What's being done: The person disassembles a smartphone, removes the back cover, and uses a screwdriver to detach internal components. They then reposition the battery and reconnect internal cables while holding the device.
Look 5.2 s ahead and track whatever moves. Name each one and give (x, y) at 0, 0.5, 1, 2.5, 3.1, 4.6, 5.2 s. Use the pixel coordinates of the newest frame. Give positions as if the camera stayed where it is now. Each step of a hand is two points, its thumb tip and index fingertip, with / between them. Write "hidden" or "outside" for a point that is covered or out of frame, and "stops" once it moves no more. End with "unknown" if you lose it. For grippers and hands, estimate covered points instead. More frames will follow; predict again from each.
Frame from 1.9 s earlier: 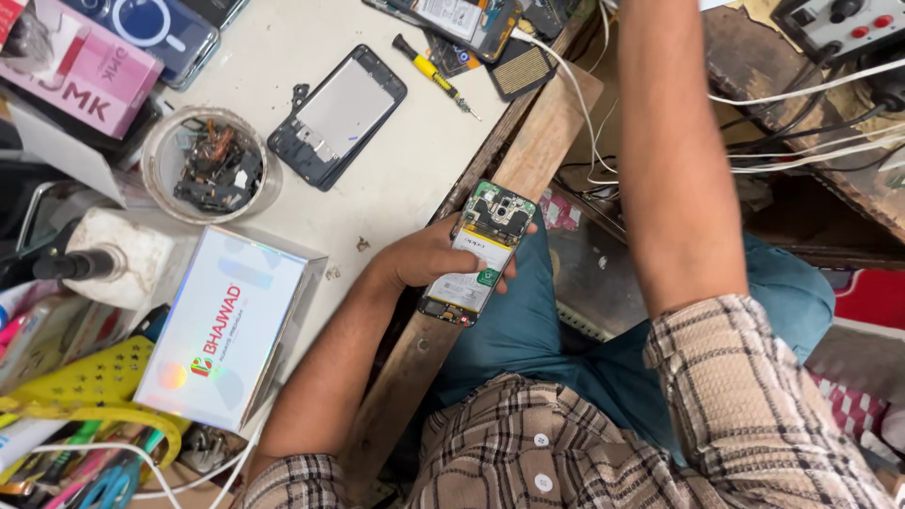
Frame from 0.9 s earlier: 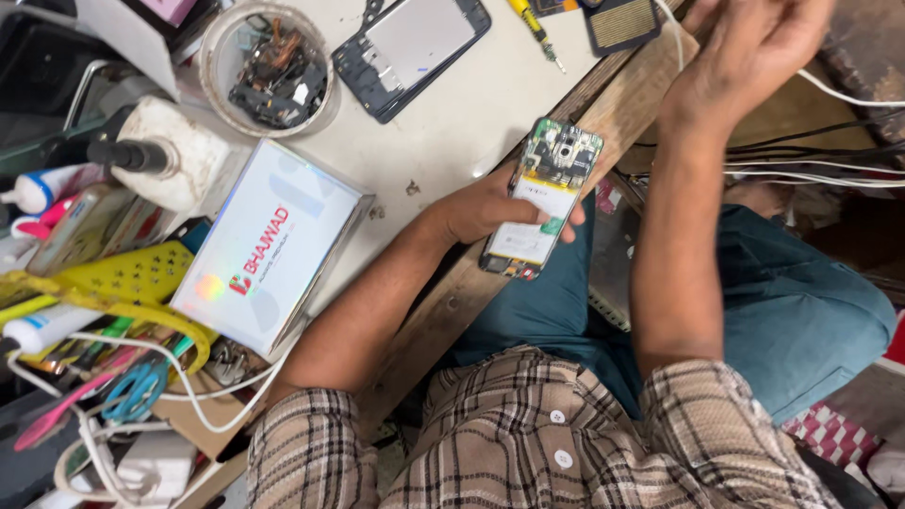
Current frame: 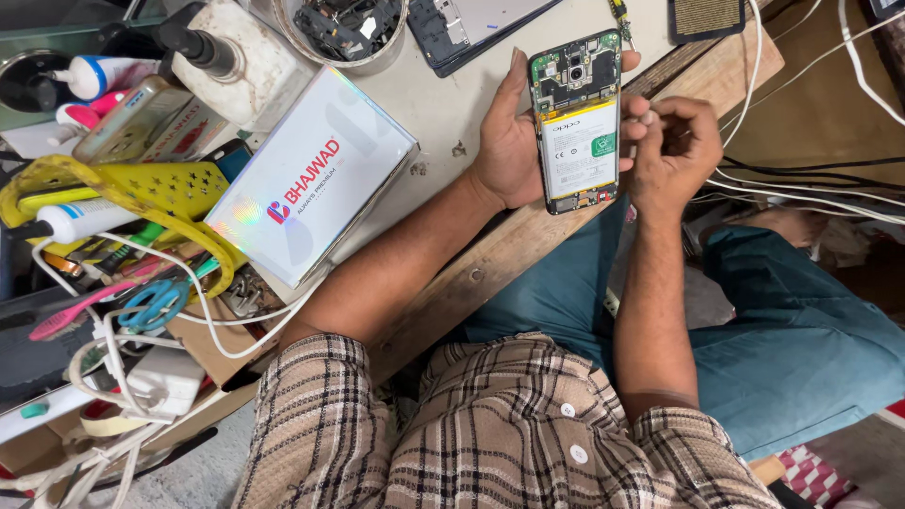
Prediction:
small thin white pry tool: (649, 117) (654, 118) (673, 123) (562, 148) (549, 148) (537, 152) hidden
left hand: (507, 52)/(627, 63) (505, 52)/(622, 64) (511, 53)/(625, 64) (505, 58)/(608, 71) (488, 64)/(604, 69) (512, 68)/(604, 63) (512, 66)/(607, 63)
right hand: (651, 110)/(662, 110) (663, 119)/(674, 114) (688, 128)/(691, 122) (569, 149)/(585, 155) (552, 149)/(573, 157) (532, 152)/(546, 167) (537, 155)/(544, 168)

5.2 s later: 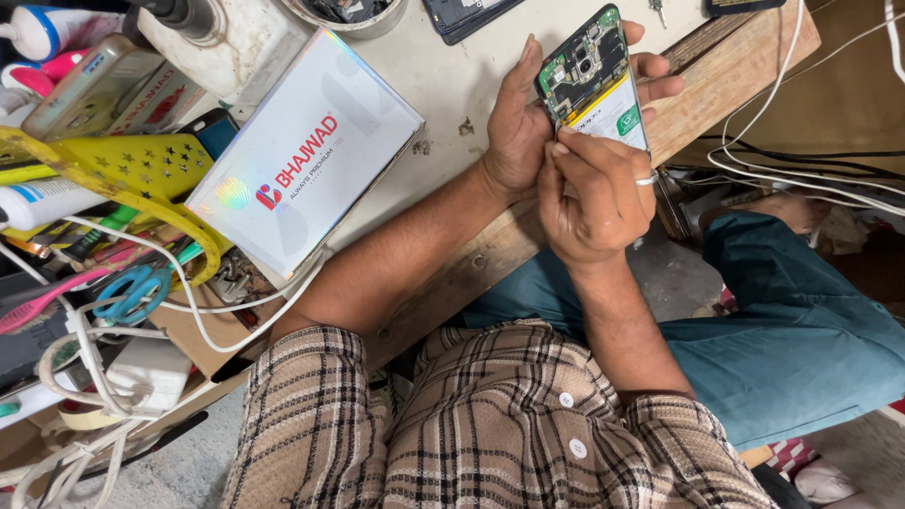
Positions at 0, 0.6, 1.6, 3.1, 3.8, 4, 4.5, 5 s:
opened Oppo smartphone with exposed battery: (601, 103) (598, 141) (601, 153) (596, 165) (594, 169) stops
small thin white pry tool: hidden hidden (668, 81) (691, 95) (692, 101) (690, 104) (685, 108) hidden
left hand: (528, 40)/(633, 41) (548, 36)/(658, 86) (567, 57)/(648, 115) (582, 61)/(656, 128) (592, 65)/(659, 123) (595, 63)/(663, 127) stops
right hand: (552, 140)/(560, 155) (711, 103)/(730, 100) (678, 86)/(694, 86) (686, 95)/(692, 94) (684, 101)/(691, 108) (684, 104)/(688, 110) (681, 110)/(688, 111) (702, 110)/(706, 107)

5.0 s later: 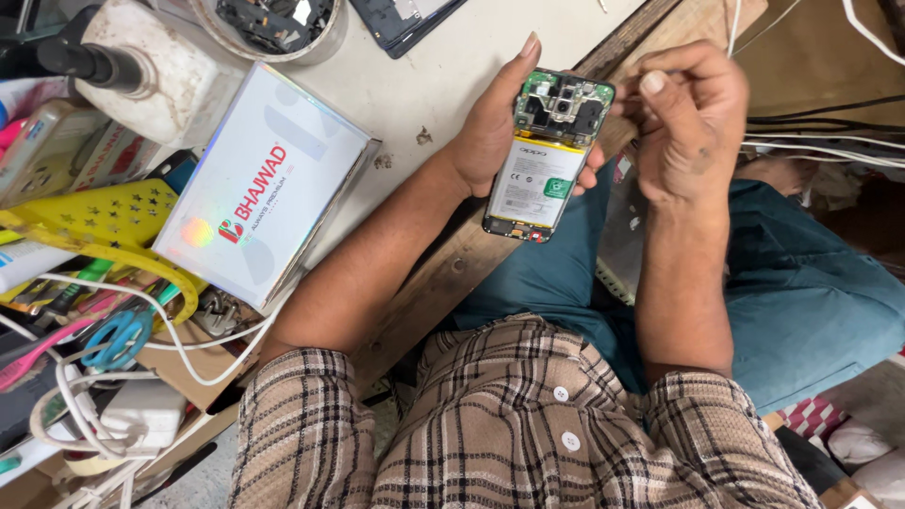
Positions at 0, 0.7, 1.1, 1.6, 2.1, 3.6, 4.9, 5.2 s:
left hand: (526, 40)/(609, 105) (531, 40)/(602, 121) (533, 36)/(605, 117) (540, 40)/(624, 115) (544, 53)/(627, 124) (514, 47)/(599, 89) (531, 52)/(596, 117) (540, 47)/(619, 116)
right hand: (650, 76)/(655, 72) (583, 86)/(598, 86) (622, 65)/(645, 64) outside (583, 27)/(581, 6) (557, 139)/(554, 125) (581, 127)/(579, 114) (594, 125)/(576, 110)

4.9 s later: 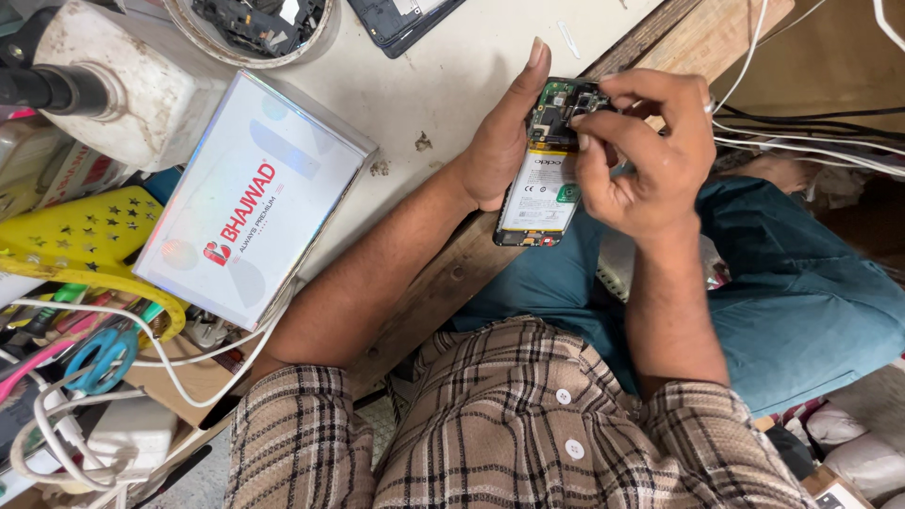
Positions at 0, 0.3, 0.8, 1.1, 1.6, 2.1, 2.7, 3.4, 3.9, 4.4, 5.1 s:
left hand: (536, 48)/(601, 118) (548, 45)/(626, 118) (563, 37)/(625, 135) (564, 34)/(618, 140) (557, 29)/(620, 136) (555, 30)/(618, 144) (551, 33)/(622, 142) (546, 31)/(618, 154) (553, 31)/(616, 148) (559, 35)/(620, 144) (532, 53)/(611, 125)
right hand: (587, 130)/(586, 117) (601, 128)/(584, 113) (639, 130)/(591, 109) (639, 134)/(580, 100) (613, 122)/(590, 103) (622, 96)/(625, 90) (621, 100)/(624, 81) (628, 102)/(631, 94) (629, 111)/(620, 97) (633, 115)/(611, 96) (591, 97)/(600, 89)

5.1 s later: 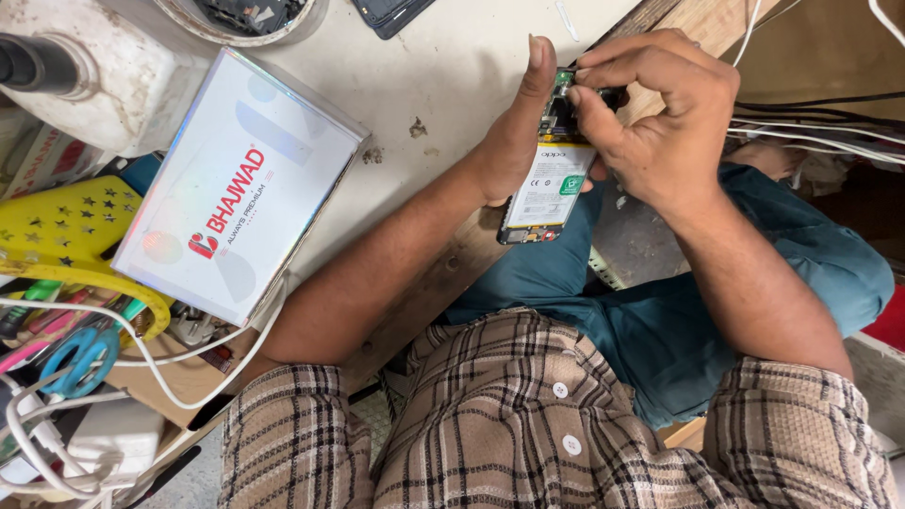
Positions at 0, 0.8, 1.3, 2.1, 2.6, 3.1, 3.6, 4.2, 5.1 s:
opened Oppo smartphone with exposed battery: (557, 157) (563, 157) (560, 156) (561, 146) (561, 147) (562, 150) (561, 153) (557, 169) (560, 181)
left hand: (527, 50)/(605, 123) (520, 47)/(609, 123) (519, 50)/(599, 123) (534, 87)/(609, 49) (538, 88)/(610, 58) (530, 78)/(614, 75) (522, 63)/(617, 72) (543, 66)/(614, 137) (565, 69)/(623, 155)
right hand: (585, 94)/(594, 87) (593, 83)/(595, 74) (588, 84)/(593, 76) (583, 92)/(587, 89) (582, 90)/(601, 89) (591, 88)/(607, 87) (596, 95)/(603, 87) (629, 111)/(605, 94) (644, 152)/(593, 109)

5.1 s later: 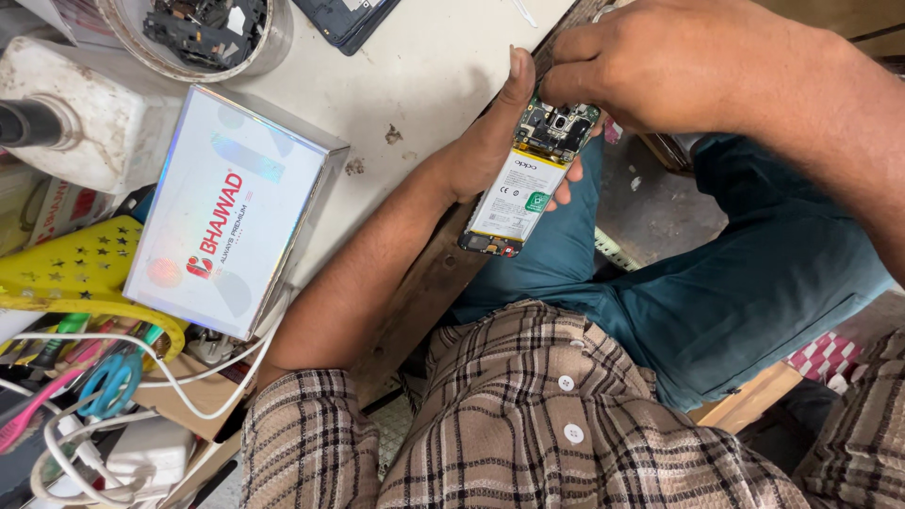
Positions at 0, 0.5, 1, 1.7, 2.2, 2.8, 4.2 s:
right hand: (613, 128)/(553, 92) (600, 118)/(571, 92) (595, 112)/(606, 90) (574, 103)/(591, 95) (568, 104)/(587, 90) (604, 114)/(571, 99) (595, 112)/(573, 103)

